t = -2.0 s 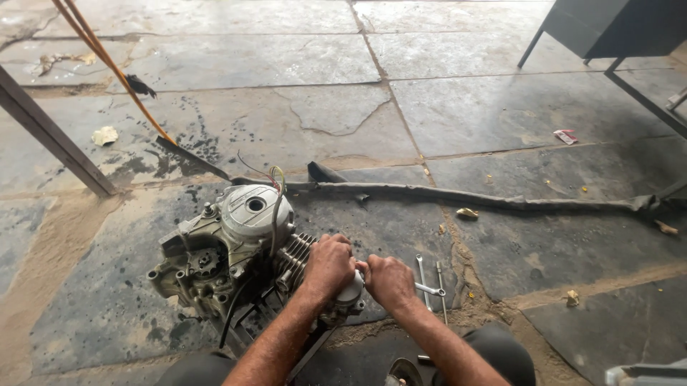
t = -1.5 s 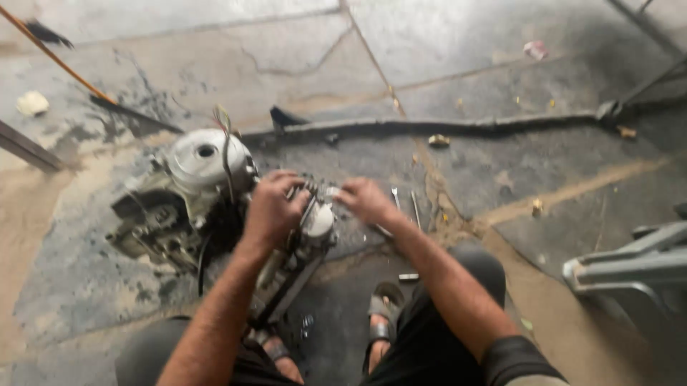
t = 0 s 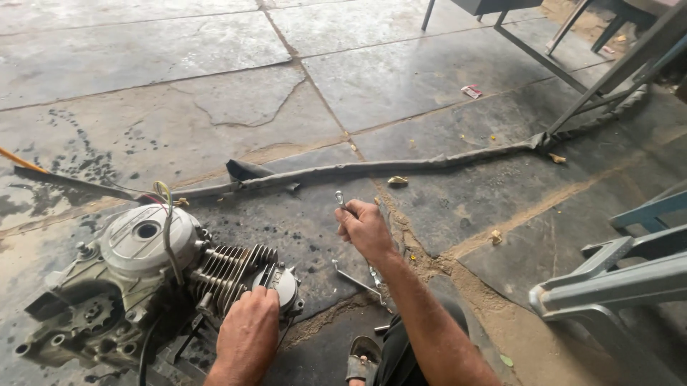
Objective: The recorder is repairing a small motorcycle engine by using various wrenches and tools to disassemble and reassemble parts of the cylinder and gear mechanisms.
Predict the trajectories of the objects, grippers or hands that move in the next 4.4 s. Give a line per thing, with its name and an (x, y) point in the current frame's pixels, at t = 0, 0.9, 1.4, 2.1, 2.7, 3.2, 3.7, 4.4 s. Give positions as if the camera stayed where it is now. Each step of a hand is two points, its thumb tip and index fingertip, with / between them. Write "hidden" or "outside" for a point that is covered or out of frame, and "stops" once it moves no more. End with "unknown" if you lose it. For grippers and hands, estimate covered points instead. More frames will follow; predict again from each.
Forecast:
long silver ring spanner: (377, 281) (377, 281) (377, 281) (358, 209) (348, 222) (341, 159) (312, 344) (234, 308)
left hand: (263, 310)/(265, 311) (265, 302)/(264, 303) (259, 303)/(262, 302) (276, 289)/(263, 291) (267, 311)/(261, 311) (281, 339)/(260, 290) (274, 322)/(256, 289) (243, 299)/(243, 296)
right hand: (338, 211)/(339, 221) (384, 247)/(389, 253) (393, 303)/(399, 302) (376, 271)/(381, 266) (372, 267)/(372, 267) (383, 192)/(377, 191) (330, 237)/(331, 254) (302, 256)/(324, 260)

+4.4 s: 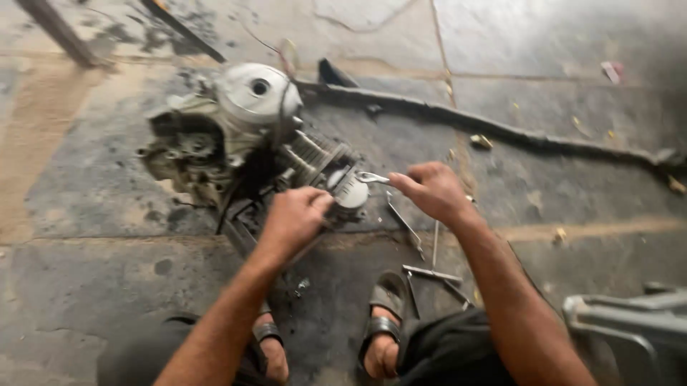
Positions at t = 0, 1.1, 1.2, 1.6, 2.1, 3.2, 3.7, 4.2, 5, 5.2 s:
long silver ring spanner: (406, 184) (388, 192) (392, 186) (404, 163) (379, 177) (391, 192) (381, 221) (363, 243) (390, 206) (392, 213)
left hand: (329, 196)/(326, 194) (334, 207)/(332, 196) (333, 207)/(331, 193) (338, 195)/(349, 200) (309, 172)/(319, 167) (332, 202)/(331, 202) (329, 196)/(325, 195) (322, 183)/(320, 182) (323, 185)/(321, 186) (326, 188)/(324, 186)
right hand: (391, 178)/(406, 191) (365, 192)/(382, 200) (369, 186)/(376, 194) (412, 153)/(402, 153) (414, 164)/(403, 157) (353, 189)/(372, 198) (363, 206)/(359, 211) (352, 218)/(346, 224) (367, 206)/(355, 193) (367, 213)/(355, 202)

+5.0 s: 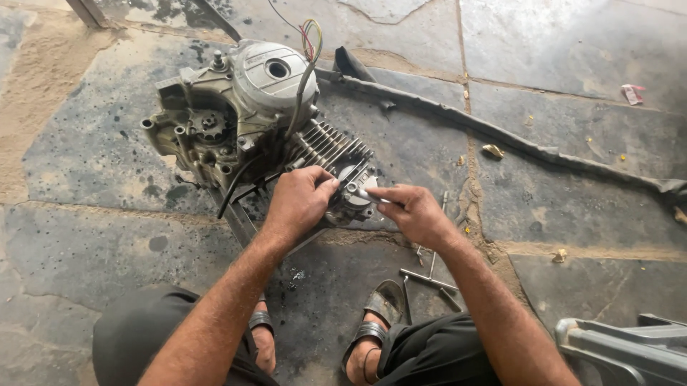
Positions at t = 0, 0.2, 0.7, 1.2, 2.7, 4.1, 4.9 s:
long silver ring spanner: (399, 211) (400, 218) (378, 241) (361, 246) (388, 233) (349, 252) (386, 239)
left hand: (336, 182)/(332, 183) (338, 185)/(335, 183) (342, 194)/(340, 193) stops
right hand: (378, 209)/(366, 194) (376, 216)/(364, 203) (366, 225)/(361, 226) (361, 226)/(354, 230) (376, 220)/(366, 223) (350, 232)/(341, 235) (374, 223)/(362, 227)

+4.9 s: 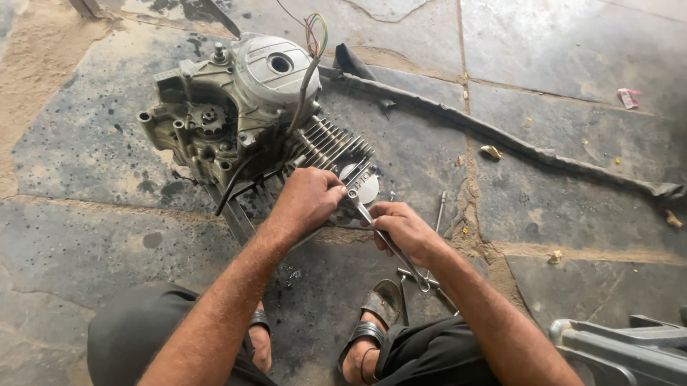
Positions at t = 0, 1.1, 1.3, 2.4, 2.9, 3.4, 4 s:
long silver ring spanner: (388, 239) (360, 245) (394, 232) (332, 256) (384, 242) (358, 252) (415, 198)
right hand: (376, 222)/(364, 227) (357, 226)/(348, 230) (379, 216)/(368, 223) (336, 230)/(328, 233) (370, 220)/(359, 227) (355, 228)/(347, 236) (401, 195)/(390, 186)

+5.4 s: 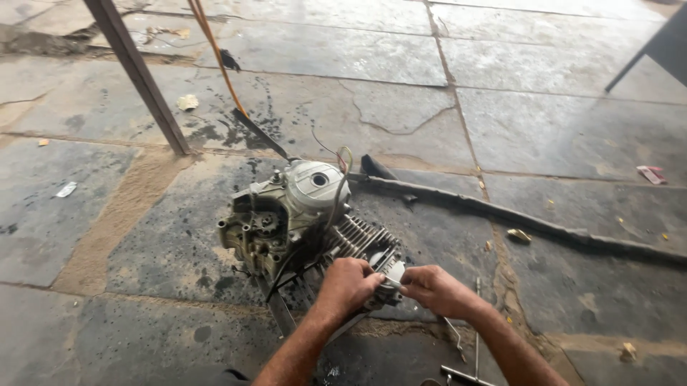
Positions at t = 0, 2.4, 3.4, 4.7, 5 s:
long silver ring spanner: (426, 300) hidden (411, 262) (423, 237) (419, 241)
left hand: (381, 277)/(374, 279) (359, 237)/(353, 235) (379, 244)/(375, 245) (387, 249)/(374, 254) (382, 251)/(373, 255)

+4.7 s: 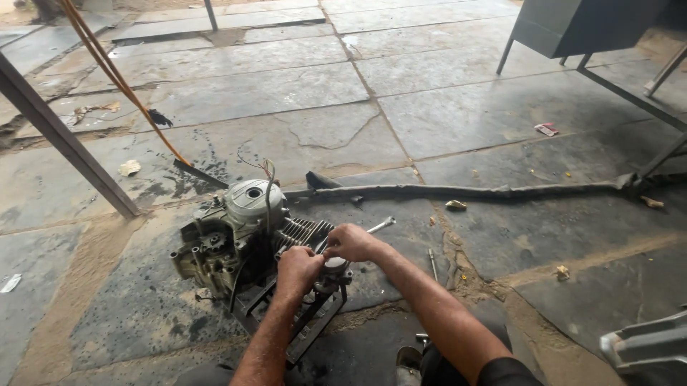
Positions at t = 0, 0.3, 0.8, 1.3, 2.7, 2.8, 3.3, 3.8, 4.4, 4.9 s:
long silver ring spanner: (360, 236) (357, 241) (351, 269) (350, 236) (353, 271) (358, 257) (351, 264) (354, 237) (354, 273) (357, 245)
right hand: (325, 256)/(331, 253) (322, 254)/(328, 252) (322, 256)/(322, 266) (322, 252)/(325, 252) (323, 257)/(324, 265) (324, 254)/(326, 260) (321, 258)/(326, 263) (320, 254)/(326, 254) (323, 262)/(324, 267) (320, 256)/(323, 256)

